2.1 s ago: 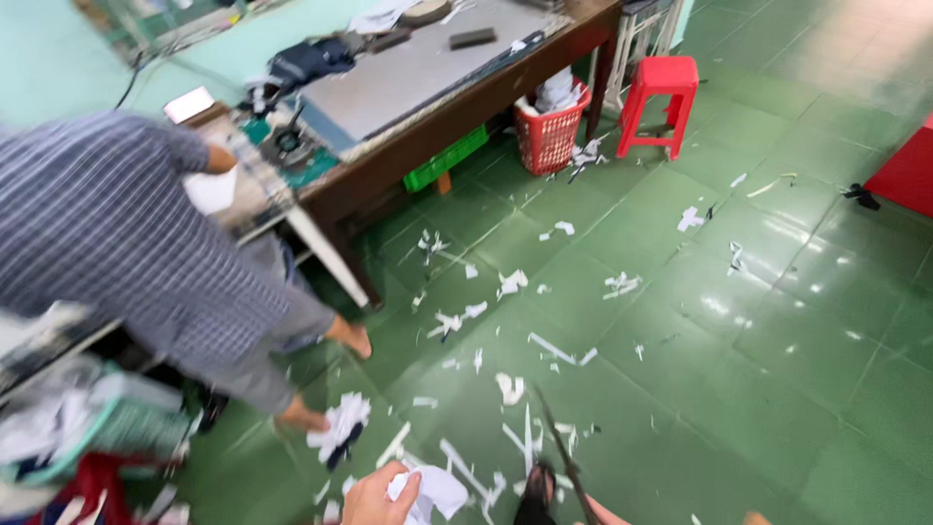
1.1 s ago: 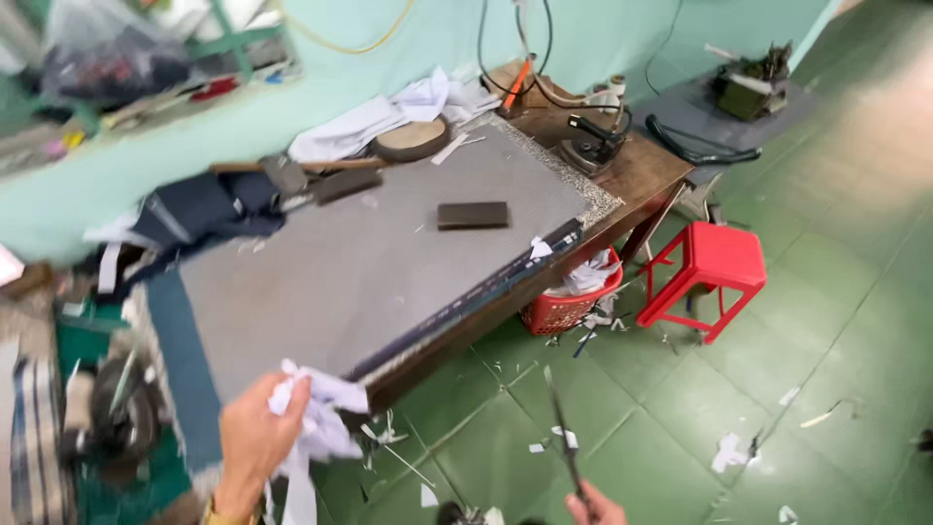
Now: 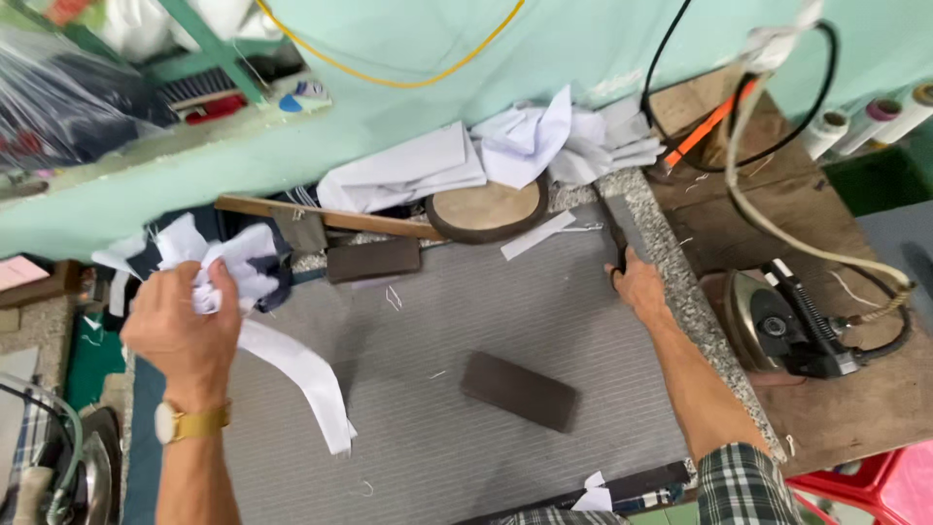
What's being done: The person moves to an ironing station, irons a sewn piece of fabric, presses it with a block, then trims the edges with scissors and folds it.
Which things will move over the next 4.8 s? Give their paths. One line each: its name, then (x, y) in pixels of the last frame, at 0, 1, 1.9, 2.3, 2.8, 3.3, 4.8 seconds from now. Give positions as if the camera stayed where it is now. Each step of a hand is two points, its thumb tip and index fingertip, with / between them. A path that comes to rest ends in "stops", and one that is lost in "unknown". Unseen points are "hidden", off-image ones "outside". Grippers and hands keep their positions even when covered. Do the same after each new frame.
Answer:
bunch of white fabric pieces: (219, 265) (324, 261) stops
long white fabric strip: (306, 372) (301, 387) (292, 366) (368, 383) (531, 398) (476, 402) (464, 375)
left hand: (226, 264)/(210, 269) (476, 328)/(475, 308) (316, 383)/(306, 388) (385, 355)/(361, 385) (533, 372)/(530, 410) (373, 399)/(364, 409) (322, 380)/(329, 367)
right hand: (608, 270)/(629, 256) (760, 344)/(787, 307) (385, 389)/(383, 370) (403, 377)/(398, 344) (506, 365)/(505, 341) (575, 368)/(568, 334) (590, 365)/(596, 355)

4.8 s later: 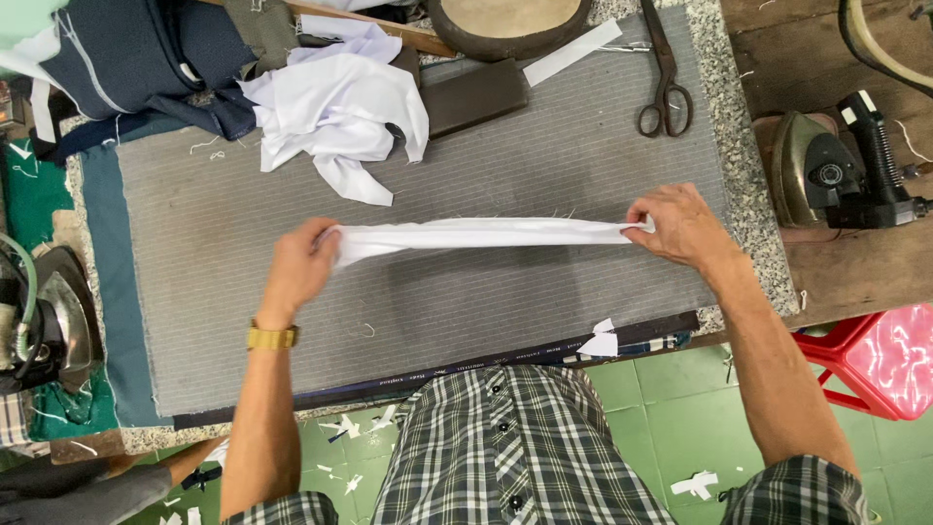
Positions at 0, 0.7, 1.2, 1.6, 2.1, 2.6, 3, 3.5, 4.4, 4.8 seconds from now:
long white fabric strip: (488, 232) (461, 225) (452, 234) (453, 235) (439, 245) (454, 255) (470, 273) (465, 281) (468, 274) (470, 274)
left hand: (336, 238)/(343, 226) (293, 240)/(299, 229) (281, 242)/(282, 233) (288, 241)/(287, 235) (289, 244)/(289, 238) (273, 258)/(275, 255) (316, 277)/(316, 276) (308, 295)/(307, 303) (312, 269)/(308, 273) (306, 276)/(307, 281)
right hand: (627, 236)/(635, 225) (618, 230)/(618, 217) (610, 230)/(605, 223) (614, 217)/(614, 200) (595, 233)/(589, 222) (634, 226)/(635, 215) (613, 248)/(611, 236) (609, 244)/(611, 235) (603, 220)/(611, 217) (615, 215)/(624, 216)

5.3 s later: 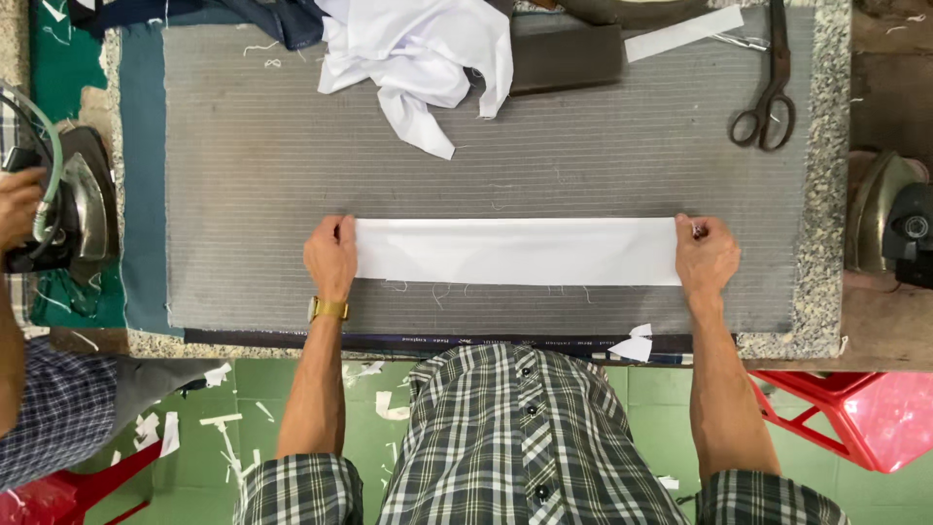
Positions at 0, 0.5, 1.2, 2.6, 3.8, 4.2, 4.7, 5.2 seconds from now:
left hand: (347, 222)/(347, 228) (463, 244)/(452, 211) (450, 255)/(428, 214) (432, 261)/(409, 217) (447, 252)/(420, 212) (456, 250)/(423, 210) (455, 250)/(420, 212) (459, 247)/(428, 208)
right hand: (683, 222)/(690, 231) (515, 253)/(528, 221) (595, 247)/(630, 209) (621, 361)/(623, 355) (651, 251)/(679, 214) (610, 261)/(618, 220) (660, 264)/(671, 227) outside

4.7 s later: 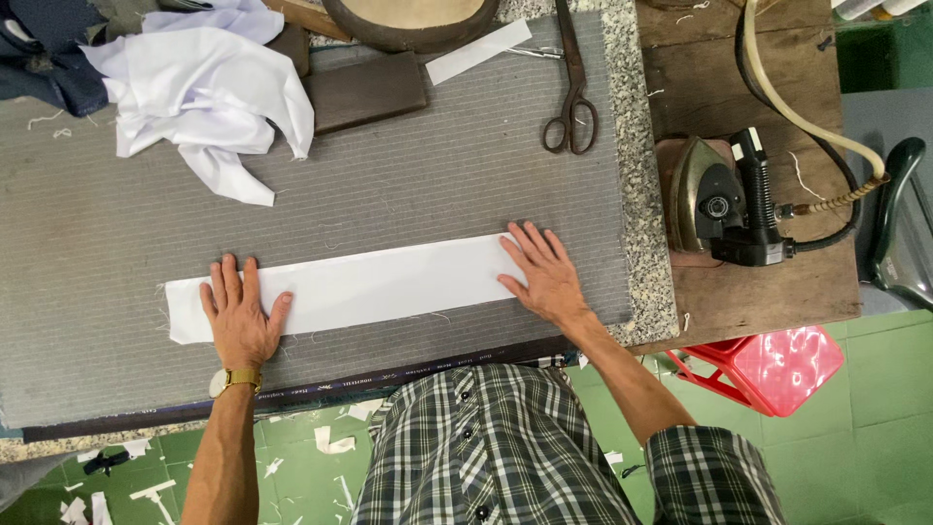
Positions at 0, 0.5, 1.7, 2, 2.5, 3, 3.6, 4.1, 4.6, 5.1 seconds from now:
left hand: (292, 295)/(251, 260) (290, 292)/(252, 256) (291, 291)/(250, 256) (291, 290)/(251, 255) (297, 290)/(256, 256) (359, 280)/(328, 247) (234, 299)/(185, 267) (260, 310)/(224, 268) (250, 303)/(205, 264) (271, 290)/(227, 258)
right hand: (497, 276)/(499, 239) (723, 172)/(770, 139) (694, 189)/(765, 121) (706, 172)/(761, 133) (738, 138)/(770, 127) (458, 268)/(468, 231) (444, 275)/(460, 231) (434, 282)/(450, 240) (465, 276)/(485, 237) (492, 270)/(508, 233)

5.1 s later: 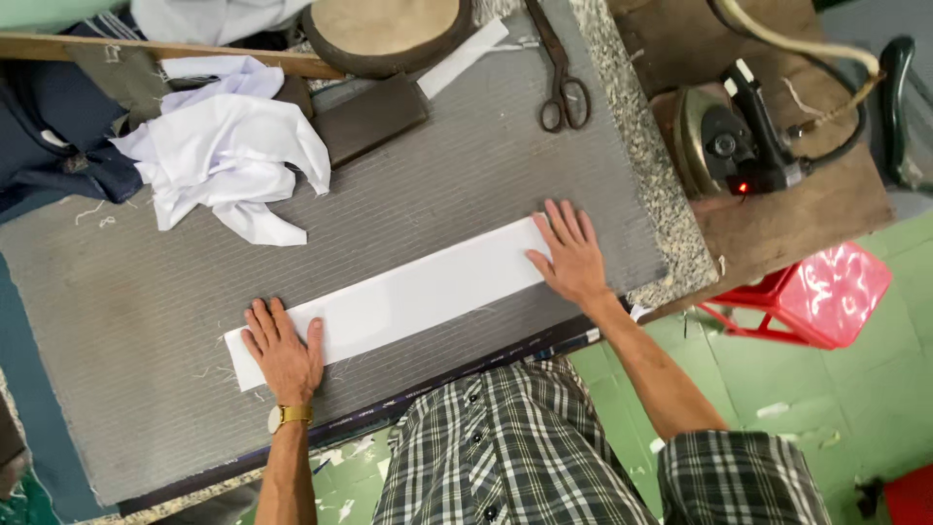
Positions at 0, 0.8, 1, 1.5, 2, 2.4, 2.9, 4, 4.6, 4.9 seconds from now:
right hand: (521, 256)/(528, 217) (525, 247)/(526, 212) (517, 245)/(517, 212) (518, 243)/(518, 211) (522, 239)/(520, 209) (572, 215)/(559, 196) (582, 197)/(569, 193) (729, 107)/(748, 92) (725, 98)/(748, 104) (723, 100)/(750, 102)

